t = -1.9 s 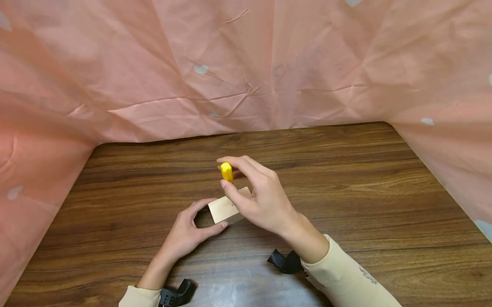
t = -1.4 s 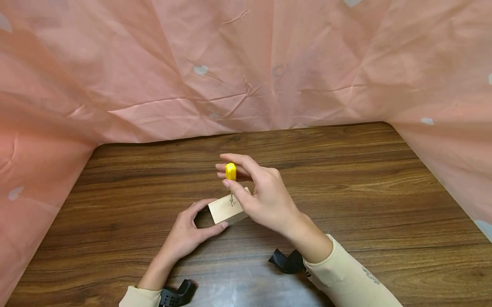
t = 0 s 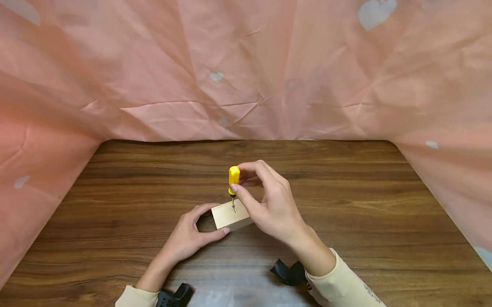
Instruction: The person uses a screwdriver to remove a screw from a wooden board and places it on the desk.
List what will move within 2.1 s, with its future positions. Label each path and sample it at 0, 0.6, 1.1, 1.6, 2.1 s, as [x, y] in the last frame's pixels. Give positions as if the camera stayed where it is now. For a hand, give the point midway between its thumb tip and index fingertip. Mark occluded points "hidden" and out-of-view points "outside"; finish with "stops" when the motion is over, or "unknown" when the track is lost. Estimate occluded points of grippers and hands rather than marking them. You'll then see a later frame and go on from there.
yellow-handled screwdriver: [234, 182] [319, 217] [324, 216] stops
right hand: [240, 179] [319, 205] [326, 206] [323, 197] [238, 210]

